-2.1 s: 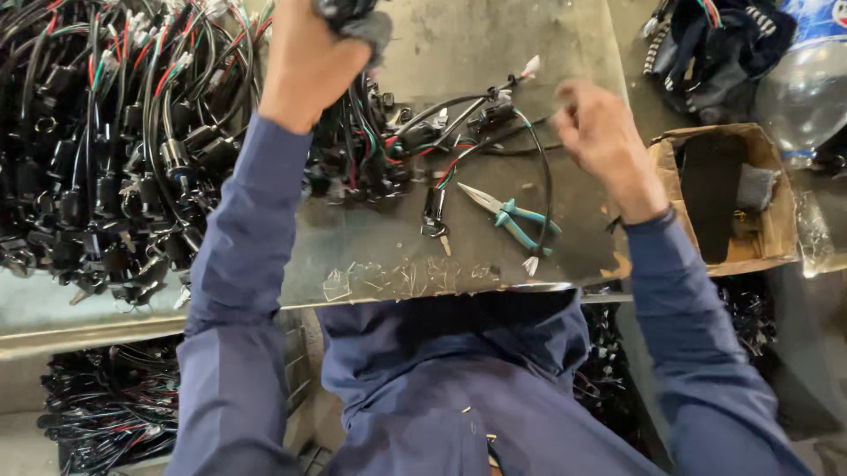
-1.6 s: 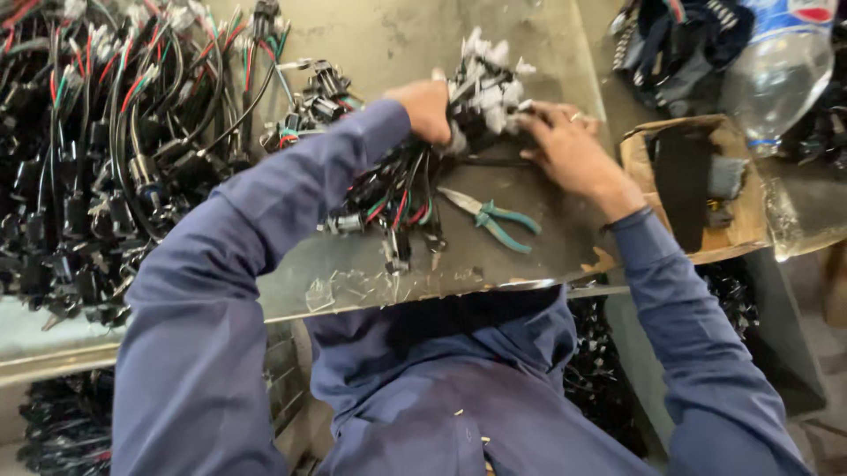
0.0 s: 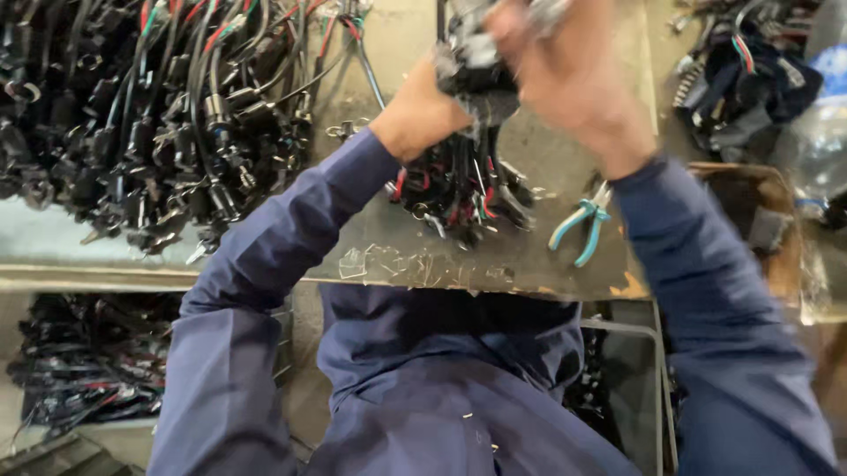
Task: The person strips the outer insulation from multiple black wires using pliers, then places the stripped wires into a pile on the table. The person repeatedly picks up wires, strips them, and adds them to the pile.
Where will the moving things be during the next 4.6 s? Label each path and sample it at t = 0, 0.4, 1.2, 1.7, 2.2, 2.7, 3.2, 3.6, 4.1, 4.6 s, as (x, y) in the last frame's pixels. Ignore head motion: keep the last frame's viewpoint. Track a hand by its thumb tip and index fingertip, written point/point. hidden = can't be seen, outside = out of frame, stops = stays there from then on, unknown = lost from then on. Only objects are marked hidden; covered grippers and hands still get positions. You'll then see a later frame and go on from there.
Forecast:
large bundle of black wired key switches: (466, 132) (408, 169) (396, 104) (420, 96) (422, 103) (417, 104) (412, 99) (407, 100) (404, 106) (415, 111)
small bunch of black wired key switches: hidden hidden hidden outside outside outside outside outside (507, 39) (518, 116)
left hand: (501, 108)/(505, 70) (373, 159)/(379, 113) (401, 90)/(401, 48) (435, 63)/(428, 37) (442, 77)/(439, 61) (438, 81)/(435, 59) (436, 80)/(432, 52) (425, 76)/(415, 42) (419, 88)/(413, 55) (427, 98)/(419, 53)
right hand: (525, 25)/outside (431, 98)/(427, 81) (455, 75)/(445, 45) (467, 84)/(467, 72) outside outside outside (574, 22)/(586, 29) (534, 67)/(521, 39) outside

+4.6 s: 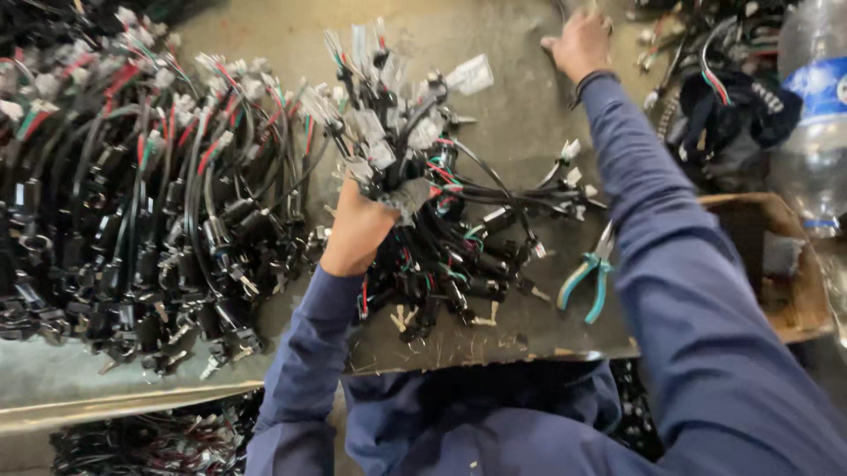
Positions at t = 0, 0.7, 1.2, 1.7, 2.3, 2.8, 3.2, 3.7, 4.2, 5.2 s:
large bundle of black wired key switches: (410, 205) (411, 209) (403, 225) (412, 218) (428, 237) (436, 240) (438, 234) (441, 229) (443, 253) (449, 254)
small bunch of black wired key switches: (510, 196) (495, 185) (500, 214) hidden hidden hidden hidden hidden hidden hidden
left hand: (420, 192)/(406, 154) (409, 196)/(397, 152) (396, 211)/(388, 159) (402, 186)/(415, 148) (435, 213)/(445, 177) (456, 239)/(462, 194) unknown
right hand: (548, 30)/(539, 25) (511, 223)/(516, 180) (545, 216)/(533, 203) (455, 202)/(437, 207) (489, 166)/(439, 179) (505, 150)/(507, 125) (611, 186)/(607, 164) (535, 318)/(545, 304) (527, 332)/(507, 315) (448, 145)/(446, 141)

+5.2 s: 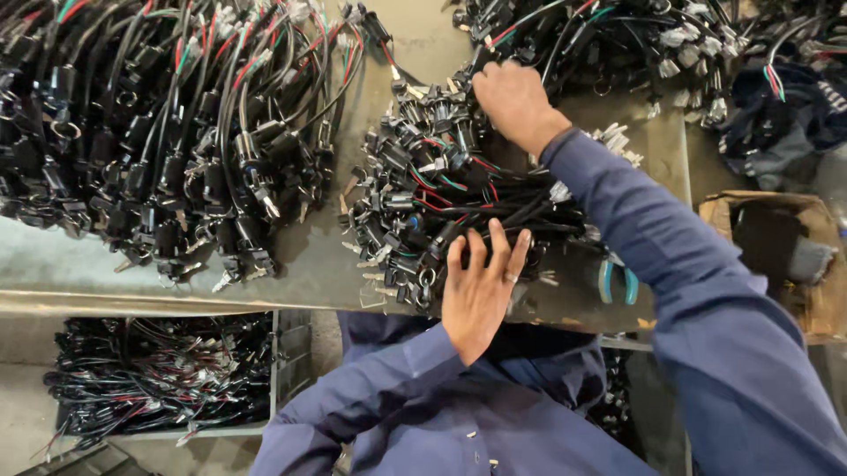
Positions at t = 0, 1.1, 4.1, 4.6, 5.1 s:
large bundle of black wired key switches: (463, 196) (463, 196) (463, 196) (481, 209) (484, 202)
left hand: (503, 269)/(523, 224) (484, 188)/(487, 162) (457, 274)/(450, 226) (465, 186)/(504, 151) (500, 273)/(516, 237)
right hand: (488, 95)/(486, 90) (545, 70)/(561, 72) (599, 122)/(587, 50) (564, 237)/(574, 184) (614, 293)/(649, 268)

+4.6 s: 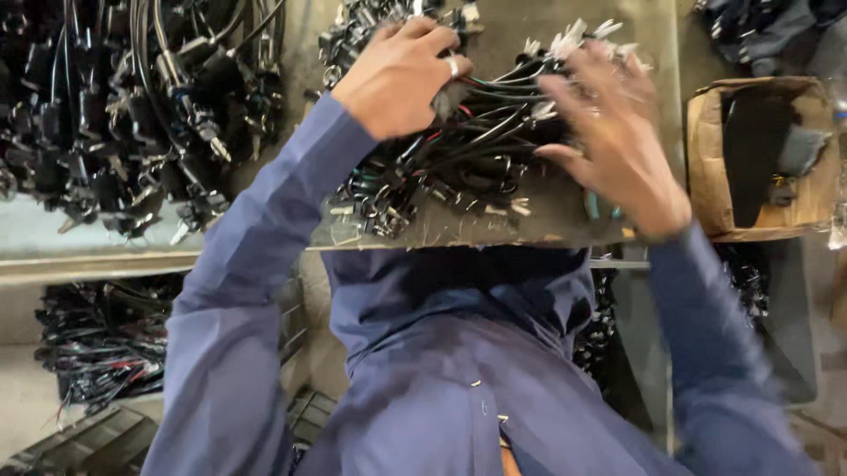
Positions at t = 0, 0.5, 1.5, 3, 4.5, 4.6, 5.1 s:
teal-handled pliers: (596, 202) (616, 183) hidden (555, 182) stops
black cable with key switch and white plug: hidden (560, 133) (597, 202) (573, 241) (522, 240) (523, 237) (596, 214)
left hand: (431, 98)/(474, 49) (474, 199)/(490, 156) (520, 267)/(534, 257) (484, 293)/(491, 257) (481, 282)/(477, 249) (490, 278)/(488, 246) (523, 256)/(524, 230)
right hand: (547, 154)/(559, 87) (602, 213)/(641, 183) (637, 176)/(583, 158) (513, 279)/(510, 268) (487, 312)/(478, 268) (496, 307)/(484, 267) (521, 268)/(520, 257)

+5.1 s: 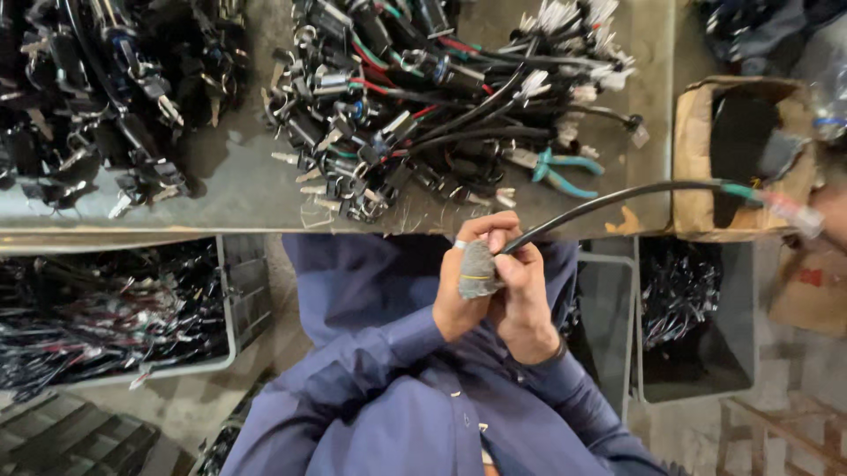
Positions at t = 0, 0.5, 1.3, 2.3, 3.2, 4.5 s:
teal-handled pliers: (547, 164) (546, 190) (498, 262) (485, 256) (497, 276) (495, 202)
black cable with key switch and white plug: (582, 212) (510, 167) (535, 222) (496, 163) (514, 199) hidden
left hand: (505, 252)/(507, 225) (463, 225)/(463, 216) (464, 271)/(470, 238) (438, 267)/(434, 230) (473, 297)/(484, 255) (397, 135)/(390, 84)
right hand: (503, 265)/(501, 253) (545, 215)/(569, 196) (514, 273)/(497, 230) (496, 272)/(488, 250) (487, 276)/(479, 256) (516, 217)/(513, 191)

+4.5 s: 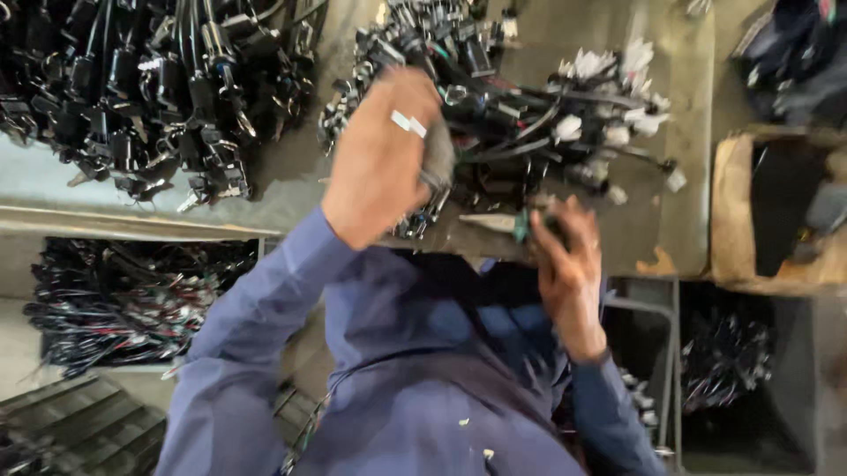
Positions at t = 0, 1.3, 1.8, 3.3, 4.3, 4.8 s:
black cable with key switch and white plug: hidden (583, 260) (581, 252) (584, 310) (569, 254) (614, 307)
left hand: (434, 153)/(432, 108) (518, 311)/(525, 287) (497, 313)/(502, 301) (495, 315)/(503, 277) (482, 298)/(488, 266) (511, 314)/(516, 285)
right hand: (538, 241)/(537, 216) (769, 220)/(703, 245) (731, 199)/(660, 223) (509, 295)/(536, 274) (487, 321)/(486, 288) (509, 321)/(499, 307)

